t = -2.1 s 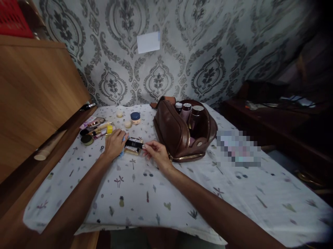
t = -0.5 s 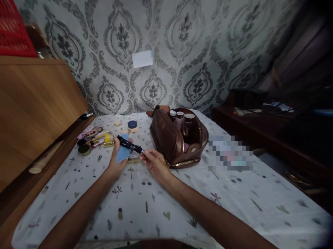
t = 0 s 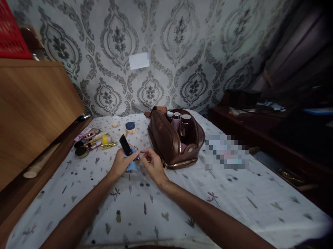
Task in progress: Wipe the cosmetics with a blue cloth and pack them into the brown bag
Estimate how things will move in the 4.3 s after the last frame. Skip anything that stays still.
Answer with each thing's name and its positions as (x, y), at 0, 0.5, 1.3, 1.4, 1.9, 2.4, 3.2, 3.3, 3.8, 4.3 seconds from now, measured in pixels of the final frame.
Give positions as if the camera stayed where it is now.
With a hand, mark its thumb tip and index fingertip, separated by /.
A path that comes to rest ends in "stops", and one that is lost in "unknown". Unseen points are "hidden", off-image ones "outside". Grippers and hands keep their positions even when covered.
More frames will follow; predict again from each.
blue cloth: (132, 165) (134, 166) (146, 177) (149, 178) stops
black cosmetic tube: (127, 147) (139, 153) (161, 170) (189, 143) (198, 121) (192, 124) (189, 128) stops
left hand: (138, 151)/(134, 155) (141, 162)/(141, 154) (154, 180)/(152, 177) (154, 179)/(153, 178) (155, 176)/(156, 174) (155, 176)/(156, 174) (156, 175)/(156, 175) (156, 175)/(156, 175) (155, 175)/(156, 173) (155, 176)/(154, 176)
right hand: (137, 155)/(140, 155) (136, 158)/(139, 156) (169, 169)/(170, 152) (192, 146)/(199, 129) (191, 123)/(199, 119) (186, 125)/(190, 121) (187, 127)/(186, 125) (188, 127)/(186, 125) (190, 123)/(190, 126) (192, 123)/(189, 123)

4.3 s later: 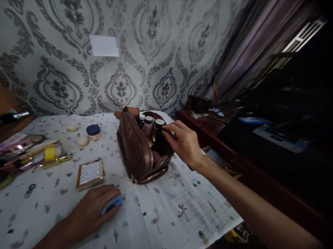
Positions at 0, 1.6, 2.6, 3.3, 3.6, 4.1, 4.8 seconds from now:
blue cloth: (112, 203) hidden hidden (52, 168) hidden hidden hidden
beige cosmetic tube: (38, 149) (38, 149) (38, 149) (38, 149) (38, 149) (38, 149) (58, 147)
shiny gold tube: (56, 161) (56, 161) (56, 161) (58, 164) (61, 163) (28, 182) outside
yellow sponge in clear case: (50, 153) (50, 153) (50, 153) (50, 153) (50, 153) (42, 168) (35, 168)
left hand: (119, 203)/(119, 201) (44, 149)/(48, 145) (46, 154)/(58, 141) (54, 154)/(58, 149) (55, 149)/(62, 145) (39, 169)/(49, 160) (67, 150)/(75, 147)
right hand: (163, 131)/(160, 130) (98, 175)/(94, 175) (96, 176)/(92, 181) (96, 178)/(92, 184) (96, 178)/(92, 186) (97, 178)/(93, 186) (92, 188)/(94, 195)

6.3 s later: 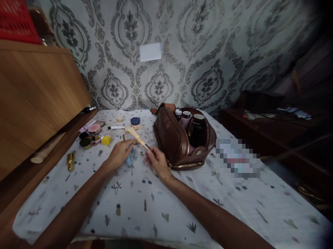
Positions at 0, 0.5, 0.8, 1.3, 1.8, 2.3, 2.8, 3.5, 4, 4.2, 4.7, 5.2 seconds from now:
blue cloth: (128, 160) (129, 164) (116, 155) (137, 154) (141, 151) (131, 147) (132, 149) (129, 149) (129, 150) (129, 149) (131, 152) (133, 152)
beige cosmetic tube: (138, 138) (134, 153) (131, 152) (142, 154) (138, 159) (139, 157) (141, 158) (141, 156) (140, 155) (141, 156) (143, 159) (144, 158)
left hand: (133, 143)/(133, 147) (139, 150)/(136, 154) (121, 137)/(117, 147) (137, 160)/(145, 151) (145, 152)/(139, 149) (134, 142)/(135, 145) (135, 142)/(131, 149) (132, 141)/(133, 145) (131, 140)/(132, 147) (131, 140)/(133, 147) (136, 146)/(134, 145) (138, 148)/(133, 145)
right hand: (146, 149)/(146, 155) (139, 157)/(140, 162) (142, 157)/(142, 156) (142, 156)/(142, 153) (135, 164)/(137, 156) (139, 160)/(138, 161) (140, 164)/(142, 161) (141, 156)/(144, 161) (140, 158)/(144, 163) (141, 157)/(142, 164) (143, 155)/(140, 163) (142, 157)/(146, 160)

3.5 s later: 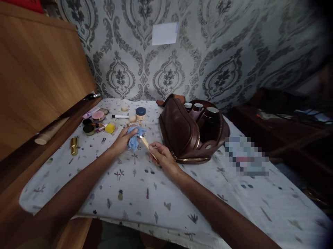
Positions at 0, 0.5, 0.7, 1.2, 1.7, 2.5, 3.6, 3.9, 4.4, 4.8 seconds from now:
blue cloth: (135, 138) (135, 138) (135, 138) (137, 140) (139, 140) (141, 136) (139, 137) (142, 143) (142, 152) (126, 148)
beige cosmetic tube: (147, 145) (146, 145) (147, 146) (149, 149) (151, 147) (151, 145) (150, 149) (147, 150) (135, 157) (139, 147)
left hand: (139, 129)/(139, 134) (138, 129)/(138, 136) (138, 129)/(138, 136) (143, 135)/(141, 134) (145, 136)/(139, 134) (142, 136)/(146, 125) (140, 133)/(145, 129) (145, 137)/(150, 137) (149, 157)/(148, 158) (131, 155)/(127, 153)
right hand: (148, 146)/(150, 151) (147, 147)/(149, 153) (148, 146)/(147, 153) (151, 145)/(145, 153) (149, 146)/(152, 150) (153, 142)/(147, 149) (151, 148)/(146, 151) (149, 147)/(146, 151) (150, 146)/(149, 147) (153, 144)/(151, 143)

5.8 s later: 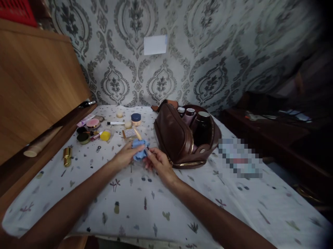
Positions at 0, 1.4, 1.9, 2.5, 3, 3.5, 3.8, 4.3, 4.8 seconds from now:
blue cloth: (139, 149) (143, 156) (171, 169) (198, 175) (194, 178) stops
beige cosmetic tube: (139, 138) (141, 141) (186, 156) (261, 122) (208, 132) (208, 132) (205, 130) (206, 133) (207, 133)
left hand: (146, 144)/(143, 148) (150, 151)/(147, 143) (183, 170)/(183, 172) (189, 178)/(202, 157) (183, 178)/(204, 163) (178, 178)/(202, 163) (178, 178)/(204, 163) (176, 177)/(203, 164) (177, 175)/(202, 163)
right hand: (146, 150)/(147, 154) (163, 151)/(158, 150) (182, 160)/(179, 150) (284, 107)/(279, 110) (209, 127)/(208, 130) (214, 128)/(207, 129) (212, 126)/(204, 125) (205, 124)/(215, 130) (207, 122)/(212, 127)

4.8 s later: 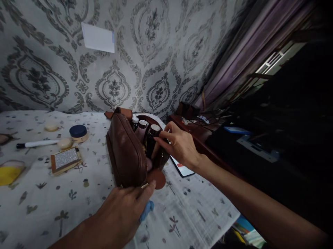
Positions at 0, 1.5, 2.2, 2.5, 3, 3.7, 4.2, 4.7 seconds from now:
blue cloth: (147, 210) (146, 209) (146, 208) (145, 208) (145, 208) (145, 209) (145, 208) (135, 220)
left hand: (128, 213)/(154, 184) (132, 213)/(153, 185) (132, 213)/(153, 185) (133, 212)/(153, 185) (135, 211)/(153, 183) (135, 211)/(154, 184) (136, 210)/(152, 184) (132, 226)/(149, 191)
right hand: (155, 137)/(160, 140) (155, 138)/(160, 142) (157, 137)/(158, 139) (160, 140)/(159, 137) (165, 140)/(161, 136) (163, 143)/(159, 142) (160, 148)/(160, 146) (162, 199)/(167, 207)

